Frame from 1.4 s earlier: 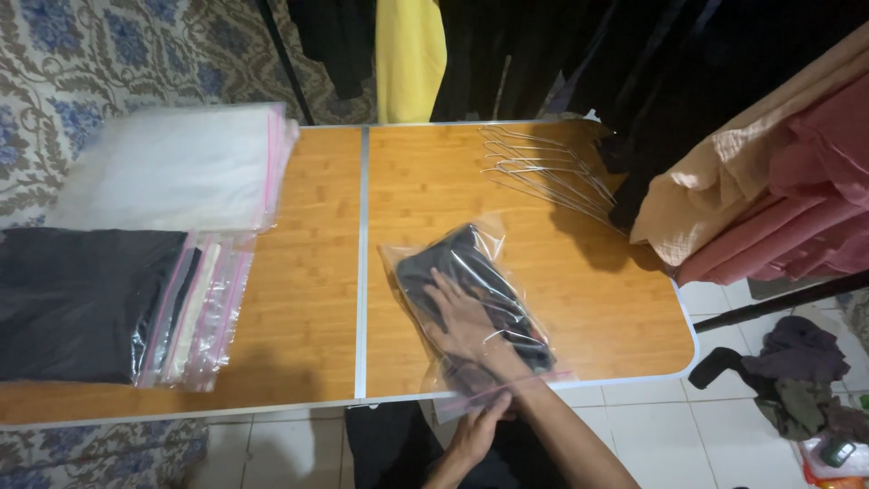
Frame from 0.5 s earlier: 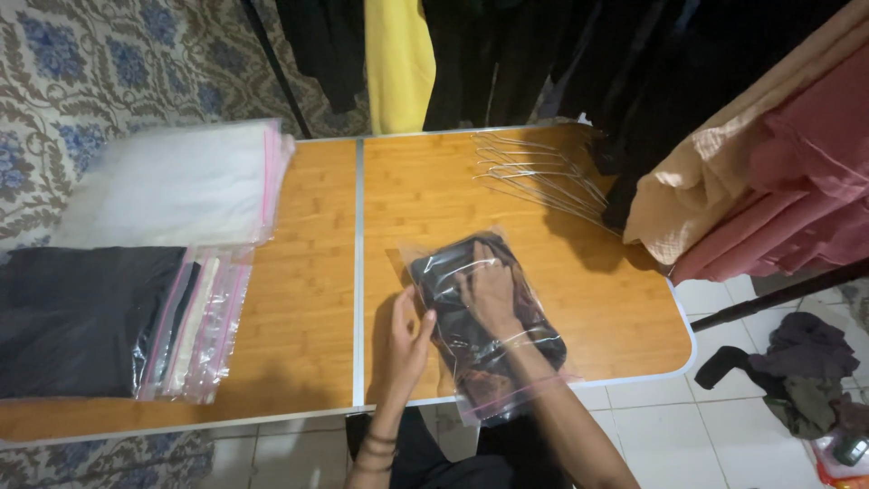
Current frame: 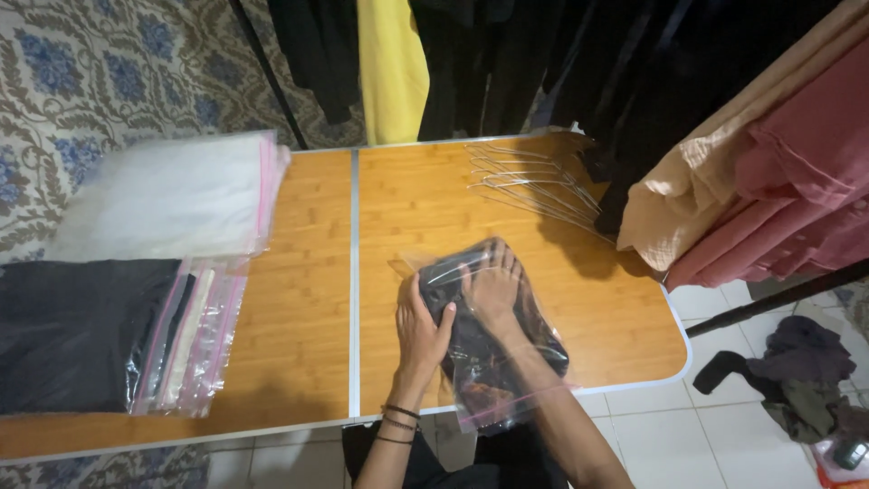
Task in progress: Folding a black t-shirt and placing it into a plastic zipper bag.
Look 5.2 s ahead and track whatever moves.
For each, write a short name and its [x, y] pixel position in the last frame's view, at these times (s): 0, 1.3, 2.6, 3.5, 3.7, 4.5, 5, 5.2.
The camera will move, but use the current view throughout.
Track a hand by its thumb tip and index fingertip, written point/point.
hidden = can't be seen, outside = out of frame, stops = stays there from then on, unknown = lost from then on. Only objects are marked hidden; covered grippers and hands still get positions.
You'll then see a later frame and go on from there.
clear plastic zipper bag with pink strip: [489, 330] [481, 330] [479, 323] [469, 326] [464, 327] stops
folded black printed t-shirt: [490, 322] [481, 321] [481, 315] [469, 316] [465, 319] [461, 319] stops
left hand: [453, 305]/[414, 274] [426, 302]/[398, 279] [421, 299]/[395, 280] [414, 299]/[383, 280] [413, 302]/[382, 276] [428, 308]/[407, 278] [436, 311]/[408, 279] [443, 315]/[414, 279]
right hand: [465, 267]/[491, 244] [501, 348]/[523, 305] [438, 322]/[440, 285] [440, 327]/[447, 284] [440, 336]/[445, 293] [446, 374]/[443, 331] [456, 387]/[449, 344] [445, 384]/[442, 337]

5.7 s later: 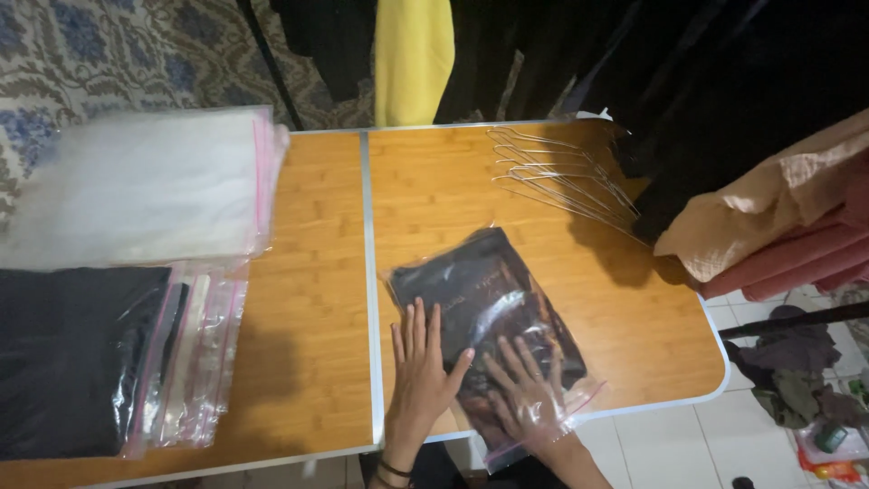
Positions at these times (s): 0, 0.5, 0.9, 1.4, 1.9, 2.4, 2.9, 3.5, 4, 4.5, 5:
left hand: [472, 348]/[434, 306] [475, 354]/[437, 309] [476, 354]/[436, 310] [475, 354]/[435, 310] [474, 352]/[428, 308] [477, 357]/[428, 310] [477, 372]/[463, 329] [475, 301]/[464, 261] [471, 310]/[450, 272] [479, 287]/[468, 252] [475, 283]/[458, 250]
right hand: [493, 393]/[488, 355] [481, 394]/[480, 352] [481, 394]/[480, 353] [481, 401]/[484, 351] [506, 373]/[521, 331] [508, 368]/[545, 315] [554, 421]/[559, 373] [486, 346]/[521, 303] [487, 341]/[524, 292] [468, 321]/[503, 281] [475, 316]/[509, 275]

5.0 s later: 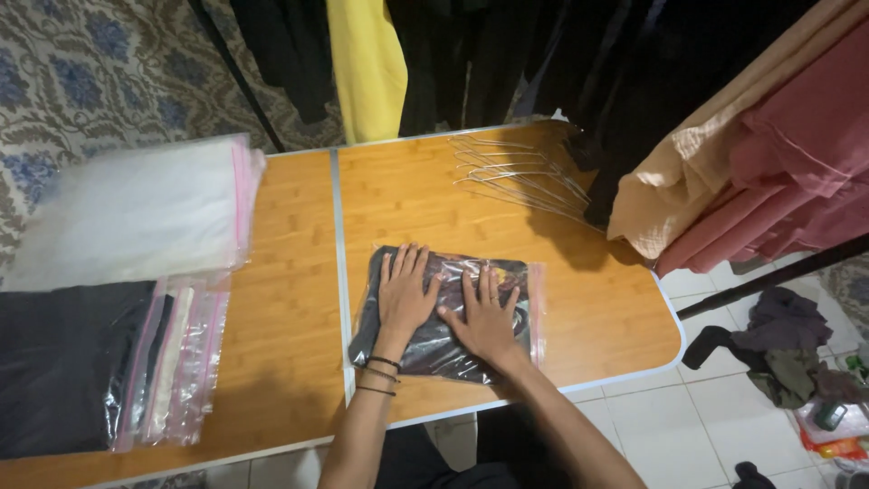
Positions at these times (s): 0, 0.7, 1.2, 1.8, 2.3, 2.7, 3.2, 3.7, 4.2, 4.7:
clear plastic zipper bag with pink strip: [447, 315] [450, 319] [457, 314] [458, 317] [460, 316] [459, 318] [460, 316] [464, 322] [460, 340] [458, 348]
folded black printed t-shirt: [440, 314] [443, 319] [450, 314] [451, 318] [452, 317] [452, 318] [452, 317] [456, 322] [451, 340] [451, 348]
left hand: [440, 274]/[423, 246] [441, 279]/[421, 251] [462, 305]/[440, 270] [466, 313]/[442, 275] [471, 311]/[443, 275] [451, 303]/[415, 272] [450, 303]/[413, 272] [434, 325]/[419, 294] [417, 442]/[419, 399] [394, 415]/[406, 398]
right hand: [442, 305]/[473, 266] [463, 294]/[504, 267] [462, 288]/[506, 260] [472, 285]/[502, 264] [469, 287]/[504, 255] [470, 289]/[500, 260] [468, 339]/[484, 305] [488, 383]/[495, 332] [511, 430]/[498, 377] [542, 384]/[525, 368]

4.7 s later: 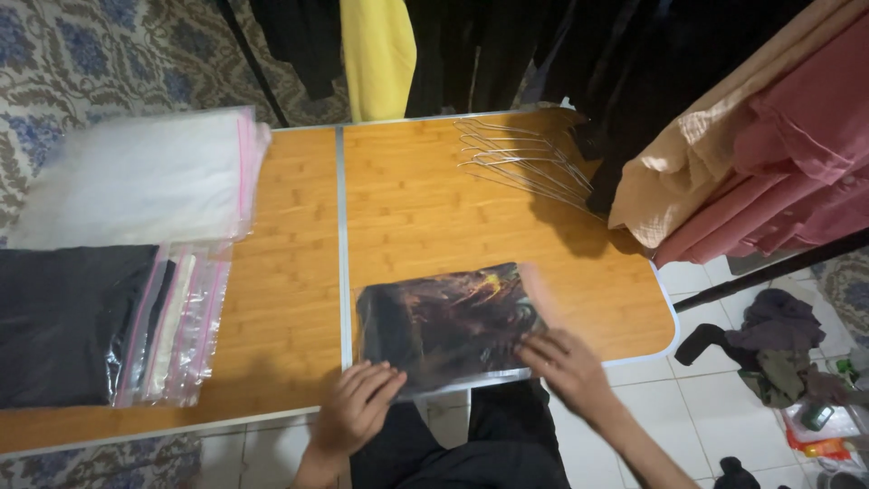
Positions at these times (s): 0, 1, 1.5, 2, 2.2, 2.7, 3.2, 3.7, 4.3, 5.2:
clear plastic zipper bag with pink strip: [455, 327] [444, 302] [437, 297] [433, 291] stops
folded black printed t-shirt: [448, 327] [438, 303] [431, 299] [427, 293] stops
left hand: [390, 390]/[402, 374] [377, 265]/[345, 234] [437, 294]/[418, 263] [411, 291]/[417, 279] [420, 317]/[407, 291] [421, 315]/[406, 284] [418, 308]/[405, 279] [450, 315]/[435, 278] [445, 314]/[433, 280] [413, 322]/[402, 296]
right hand: [536, 365]/[520, 348] [476, 248]/[476, 218] [452, 292]/[474, 258] [475, 277]/[495, 246] [458, 297]/[457, 273] [443, 307]/[453, 271] [456, 341]/[457, 307] [467, 325]/[475, 292] [473, 320]/[484, 287] [510, 277]/[520, 273]

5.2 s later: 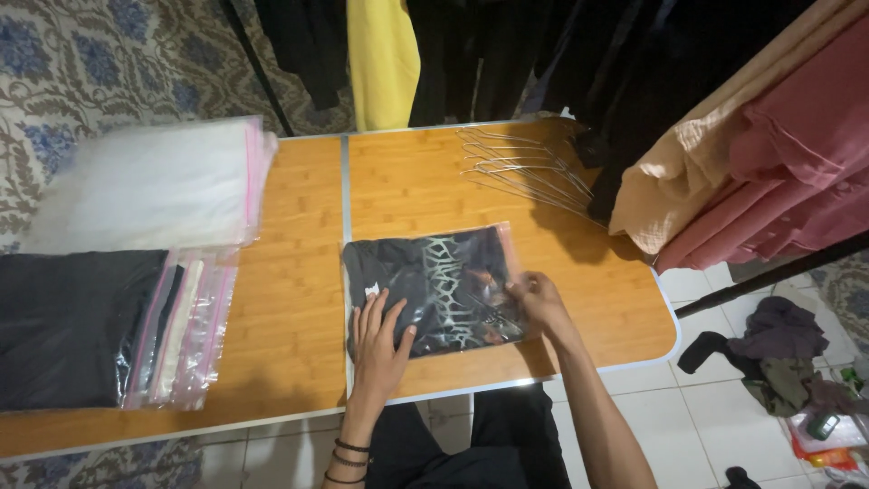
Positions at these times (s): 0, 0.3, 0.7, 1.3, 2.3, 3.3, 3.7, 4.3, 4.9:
clear plastic zipper bag with pink strip: [436, 292] [437, 286] [474, 260] [472, 298] [359, 300] [388, 309] [391, 306] [388, 306] [409, 309]
folded black printed t-shirt: [429, 293] [431, 288] [475, 270] [472, 308] [355, 313] [381, 313] [384, 308] [380, 308] [402, 310]
left hand: [413, 327]/[402, 301] [412, 327]/[405, 302] [422, 252]/[364, 187] [414, 264]/[425, 258] [315, 206]/[322, 205] [459, 266]/[444, 237] [435, 244]/[428, 223] [412, 284]/[385, 257] [392, 305]/[364, 277]
right hand: [510, 284]/[519, 280] [508, 261]/[506, 259] [491, 230]/[486, 217] [516, 261]/[511, 239] [463, 285]/[460, 283] [491, 315]/[485, 327] [488, 328]/[491, 351] [422, 310]/[429, 273] [445, 317]/[457, 280]

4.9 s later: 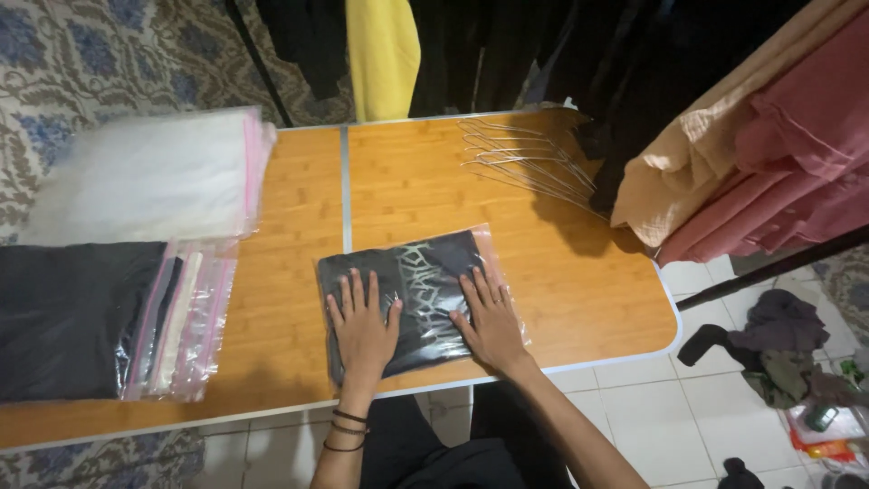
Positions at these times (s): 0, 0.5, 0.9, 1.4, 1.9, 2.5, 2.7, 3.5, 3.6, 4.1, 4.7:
left hand: [398, 300]/[370, 272] [397, 303]/[371, 273] [397, 302]/[373, 274] [402, 303]/[375, 274] [401, 300]/[357, 263] [483, 234]/[474, 231] stops
right hand: [452, 313]/[465, 275] [452, 315]/[466, 279] [448, 310]/[461, 274] [424, 311]/[436, 273] [440, 306]/[456, 268] [493, 307]/[494, 295] [508, 266]/[513, 256] [487, 240]/[486, 245] stops

